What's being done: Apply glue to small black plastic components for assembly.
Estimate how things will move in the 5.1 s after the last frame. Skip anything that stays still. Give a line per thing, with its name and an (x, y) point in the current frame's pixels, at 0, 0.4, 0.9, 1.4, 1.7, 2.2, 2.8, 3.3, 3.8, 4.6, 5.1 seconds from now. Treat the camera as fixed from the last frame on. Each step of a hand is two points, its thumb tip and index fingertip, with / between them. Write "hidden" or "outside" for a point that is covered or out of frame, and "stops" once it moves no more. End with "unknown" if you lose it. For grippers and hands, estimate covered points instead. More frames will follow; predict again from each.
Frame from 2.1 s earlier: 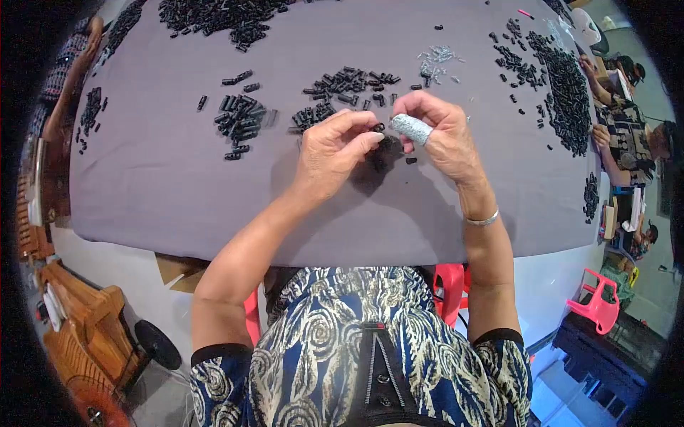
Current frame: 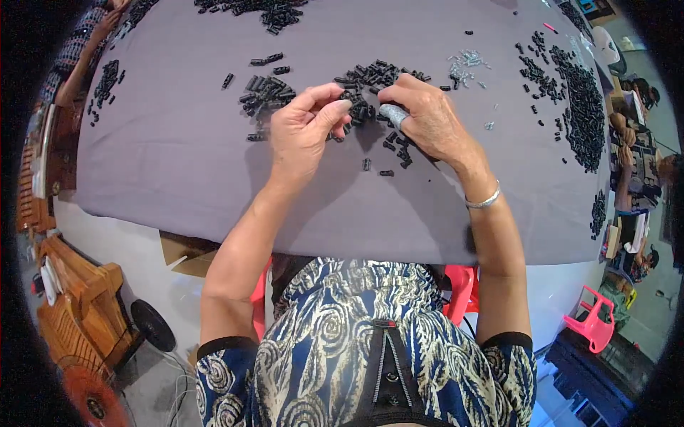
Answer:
black plastic cylindrical housing: (345, 96) (351, 98) (393, 119) (410, 122) (410, 125) (410, 129) (411, 120) (424, 131) (414, 130) hidden hidden
small black plastic plug: hidden hidden (417, 115) (421, 122) (418, 124) (415, 130) (416, 119) hidden hidden hidden hidden
left hand: (344, 103)/(343, 89) (349, 105)/(348, 90) (387, 127)/(391, 112) (410, 131)/(412, 120) (411, 134)/(412, 123) (404, 137)/(408, 124) (408, 127)/(411, 120) (422, 142)/(428, 125) (412, 139)/(418, 126) (274, 88)/(271, 73) (375, 116)/(381, 90)
right hand: (399, 107)/(387, 97) (408, 113)/(400, 105) (419, 118)/(423, 116) (429, 118)/(428, 116) (422, 123)/(423, 118) (421, 130)/(421, 125) (424, 120)/(417, 111) (434, 121)/(417, 146) (423, 125)/(419, 151) (387, 102)/(385, 91) (396, 101)/(401, 98)

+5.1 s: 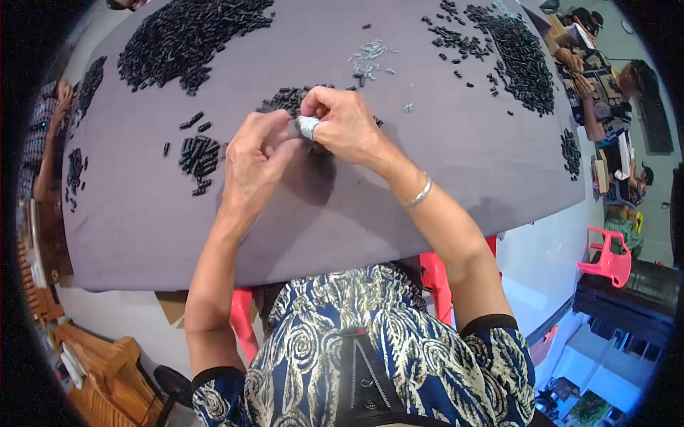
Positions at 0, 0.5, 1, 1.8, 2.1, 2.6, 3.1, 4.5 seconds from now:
black plastic cylindrical housing: (295, 126) (321, 140) (320, 138) (323, 137) (320, 140) (269, 111) (229, 101) (214, 102)
left hand: (289, 142)/(286, 117) (319, 147)/(317, 132) (321, 146)/(317, 132) (321, 147)/(319, 132) (320, 149)/(321, 131) (269, 119)/(269, 106) (231, 107)/(227, 98) (217, 107)/(213, 99)
right hand: (306, 121)/(310, 116) (383, 99)/(377, 94) (411, 81)/(418, 88) (330, 130)/(333, 125) (325, 132)/(330, 132) (365, 102)/(362, 101) (335, 158)/(328, 143) (273, 157)/(261, 151)

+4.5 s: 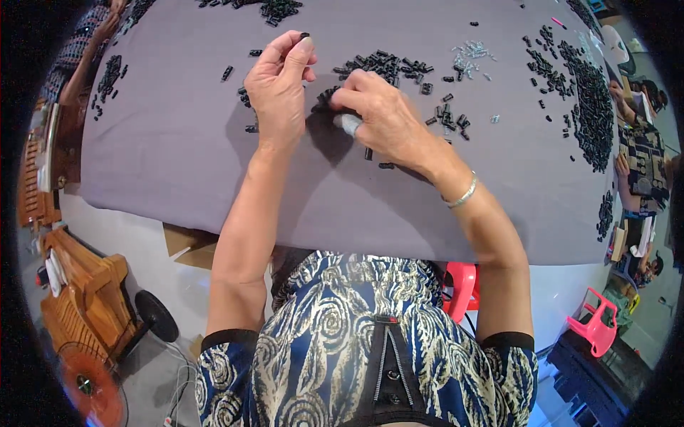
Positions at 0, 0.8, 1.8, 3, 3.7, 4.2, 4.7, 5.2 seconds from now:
black plastic cylindrical housing: (305, 36) (344, 51) (402, 103) (409, 114) (409, 116) (408, 117) (409, 118) (405, 113)
small black plastic plug: hidden hidden (428, 114) (417, 113) (416, 115) (414, 117) (417, 115) (419, 112)
left hand: (307, 43)/(304, 33) (342, 60)/(341, 48) (397, 110)/(401, 100) (405, 123)/(406, 111) (407, 126)/(406, 114) (403, 126)/(405, 113) (406, 127)/(410, 116) (400, 120)/(404, 110)
right hand: (350, 117)/(340, 106) (472, 118)/(474, 114) (440, 103)/(438, 102) (422, 111)/(420, 105) (421, 113)/(422, 111) (423, 112)/(424, 110) (416, 119)/(420, 110) (412, 117)/(418, 108)

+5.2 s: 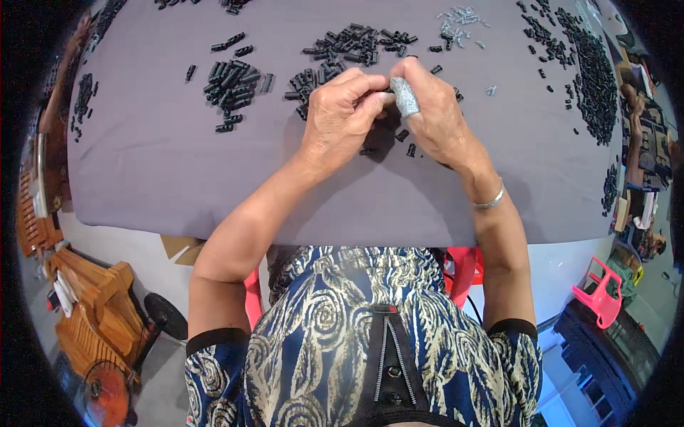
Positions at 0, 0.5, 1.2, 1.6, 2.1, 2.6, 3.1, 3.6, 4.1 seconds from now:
black plastic cylindrical housing: (389, 90) (398, 88) (408, 123) (393, 90) hidden hidden hidden hidden hidden
black plastic cylindrical housing: hidden hidden hidden hidden hidden hidden (388, 87) (395, 99) (382, 90)
left hand: (384, 98)/(388, 86) (392, 98)/(396, 84) (407, 138)/(414, 111) (385, 100)/(391, 84) (232, 75)/(229, 62) (316, 72)/(317, 54) (378, 94)/(388, 73) (386, 107)/(393, 94) (377, 99)/(384, 88)
right hand: (397, 94)/(403, 84) (438, 67)/(415, 65) (425, 108)/(390, 128) (416, 85)/(407, 118) (505, 58)/(494, 69) (379, 87)/(360, 71) (400, 89)/(400, 78) (405, 96)/(407, 97) (476, 66)/(473, 59)

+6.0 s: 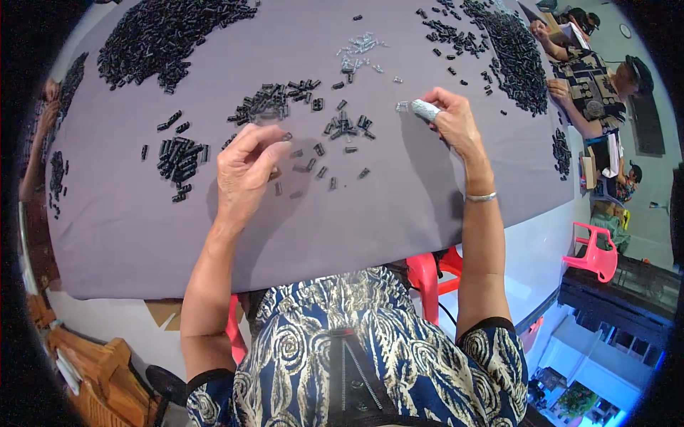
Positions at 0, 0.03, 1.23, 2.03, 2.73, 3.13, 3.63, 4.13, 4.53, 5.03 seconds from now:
black plastic cylindrical housing: (286, 137) (287, 136) (303, 143) (312, 147) (290, 133) (292, 131) (297, 135) (296, 133) (300, 135) (303, 138)
small black plastic plug: hidden hidden hidden hidden hidden hidden hidden (311, 110) (306, 128) (307, 135)
left hand: (286, 147)/(286, 138) (286, 147)/(286, 137) (297, 152)/(299, 141) (309, 156)/(310, 142) (287, 145)/(290, 132) (290, 142)/(291, 128) (294, 147)/(296, 133) (295, 143)/(297, 129) (298, 144)/(298, 130) (300, 147)/(299, 135)
right hand: (421, 107)/(422, 107) (418, 107)/(420, 107) (403, 109)/(404, 110) (320, 138)/(322, 146) (345, 103)/(339, 103) (334, 82)/(324, 73) (322, 100)/(319, 92) (315, 120)/(313, 109) (310, 130)/(311, 121) (311, 134)/(312, 129)

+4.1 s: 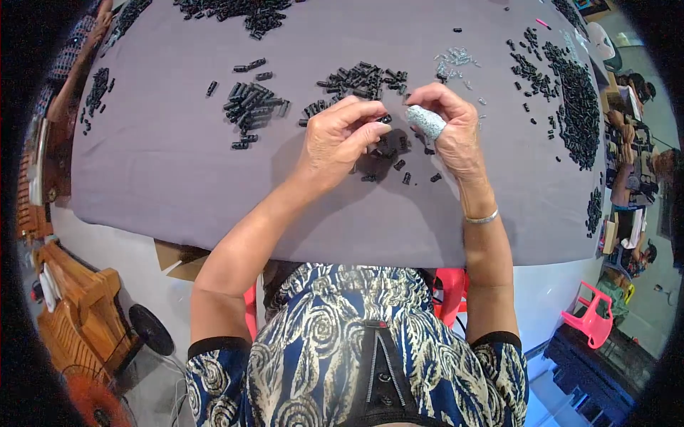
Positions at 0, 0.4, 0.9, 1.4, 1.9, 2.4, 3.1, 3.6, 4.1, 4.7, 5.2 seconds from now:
black plastic cylindrical housing: (385, 118) (388, 122) (390, 125) (384, 127) (394, 125) (347, 116) (287, 109) hidden hidden hidden hidden
small black plastic plug: (406, 102) (398, 118) (397, 124) (401, 124) (404, 123) hidden hidden hidden hidden hidden hidden
black plastic cylindrical housing: hidden hidden hidden hidden hidden hidden hidden hidden hidden (422, 147) (398, 127)
left hand: (381, 128)/(386, 115) (384, 130)/(387, 117) (384, 134)/(387, 122) (379, 135)/(384, 120) (389, 136)/(393, 116) (396, 174)/(403, 152) (280, 119)/(283, 107) (253, 112)/(250, 100) (366, 139)/(370, 124) (415, 158)/(421, 132) (392, 136)/(397, 123)
right hand: (408, 113)/(409, 102) (401, 120)/(404, 112) (401, 125)/(403, 121) (391, 124)/(392, 121) (421, 107)/(397, 127) (412, 156)/(368, 151) (423, 101)/(420, 116) (468, 121)/(464, 119) (455, 131)/(451, 122) (425, 152)/(431, 143) (503, 113)/(504, 108)

